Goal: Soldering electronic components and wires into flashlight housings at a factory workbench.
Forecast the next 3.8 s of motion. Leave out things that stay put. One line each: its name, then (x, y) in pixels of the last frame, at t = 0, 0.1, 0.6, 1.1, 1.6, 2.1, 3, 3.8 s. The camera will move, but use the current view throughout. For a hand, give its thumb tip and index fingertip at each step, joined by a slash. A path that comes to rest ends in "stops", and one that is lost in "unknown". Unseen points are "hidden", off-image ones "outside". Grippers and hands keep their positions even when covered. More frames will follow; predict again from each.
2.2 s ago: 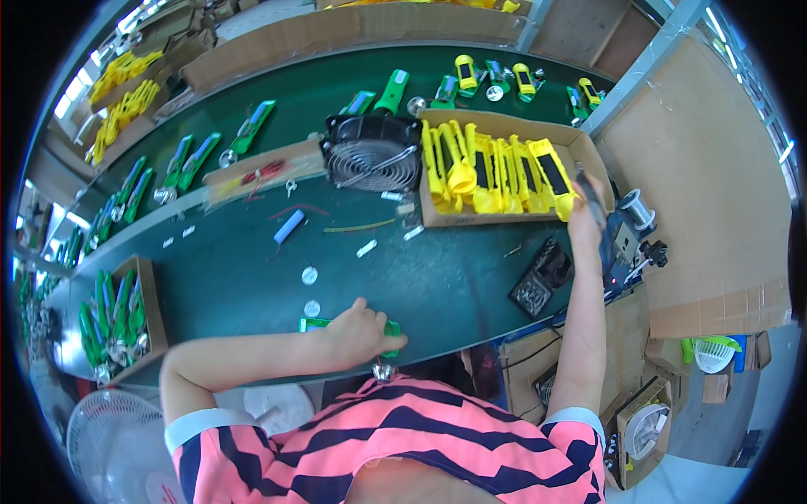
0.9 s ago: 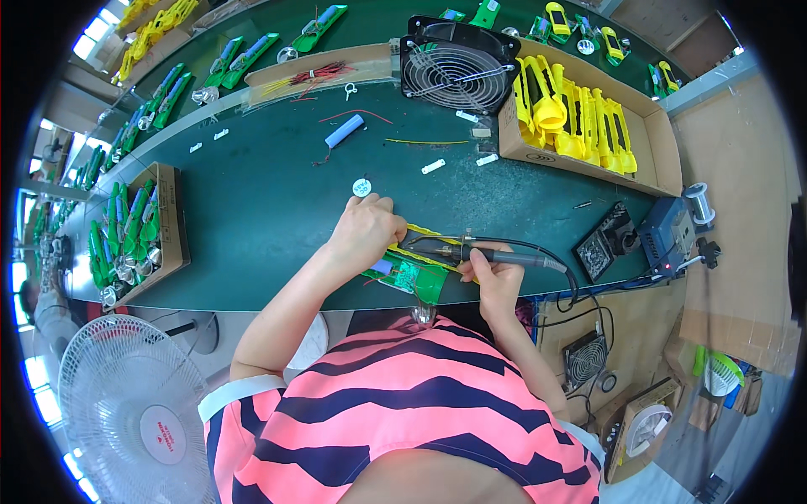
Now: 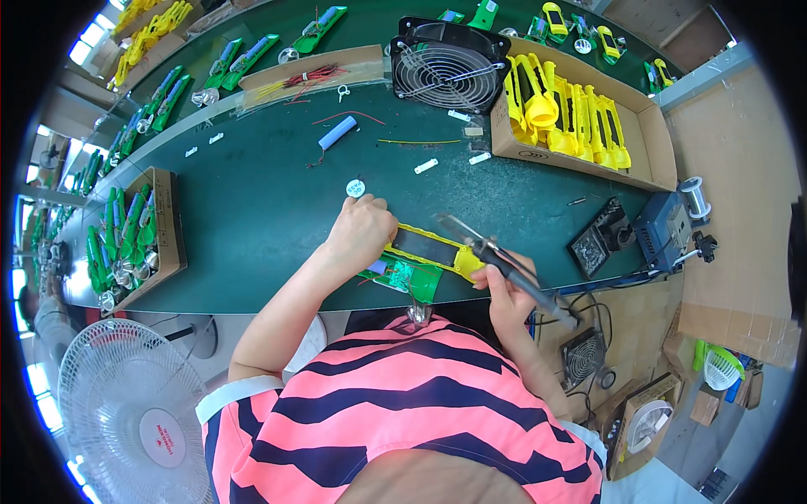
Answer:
soldering iron: (502, 265) (507, 273) (498, 270) (498, 269) (492, 262) (524, 265) (516, 253) (504, 279)
left hand: (383, 236)/(384, 238) (382, 235)/(382, 237) (381, 234)/(383, 236) (395, 249)/(403, 243) (426, 272)/(430, 268) (419, 246)/(419, 246) stops
right hand: (487, 267)/(492, 254) (491, 274)/(500, 260) (471, 285)/(484, 255) (474, 284)/(492, 254) (469, 275)/(485, 244) (505, 266)/(511, 254) (493, 256)/(495, 248) (487, 285)/(498, 266)

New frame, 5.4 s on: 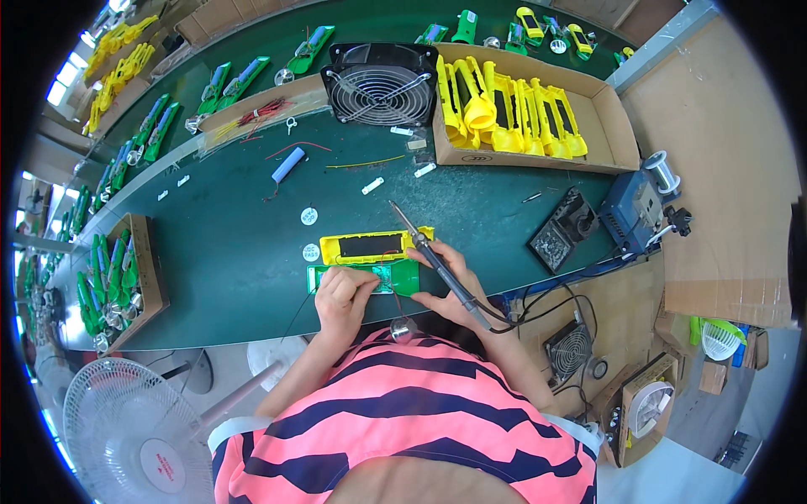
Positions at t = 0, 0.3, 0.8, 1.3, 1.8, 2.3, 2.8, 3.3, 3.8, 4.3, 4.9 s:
soldering iron: (438, 263) (463, 308) (468, 302) (468, 301) (479, 294) (480, 300) (476, 293) (475, 293) (471, 291) (478, 288) (496, 285)
right hand: (416, 299)/(418, 250) (439, 307)/(439, 290) (446, 300)/(451, 289) (445, 300)/(450, 287) (460, 297)/(464, 280) (462, 300)/(465, 285) (456, 297)/(458, 280) (455, 296)/(459, 282) (450, 293)/(454, 279) (460, 291)/(465, 273) (475, 284)/(481, 267)

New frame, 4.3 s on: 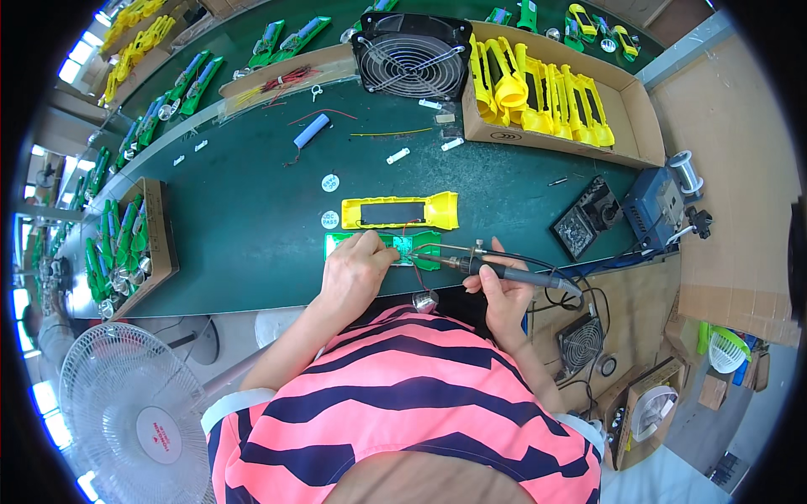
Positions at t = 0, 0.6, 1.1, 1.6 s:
soldering iron: (497, 270) (515, 268) (555, 255) (580, 235)
yellow flashlight housing with solar panel: (400, 212) (400, 212) (382, 228) outside
green flashlight housing with circuit board: (383, 248) (383, 248) (391, 251) outside
left hand: (386, 261)/(390, 256) (358, 223)/(362, 204) (352, 267)/(336, 249) (474, 14)/outside
right hand: (478, 271)/(484, 253) (494, 265)/(501, 248) (545, 251)/(549, 241) (570, 233)/(577, 225)

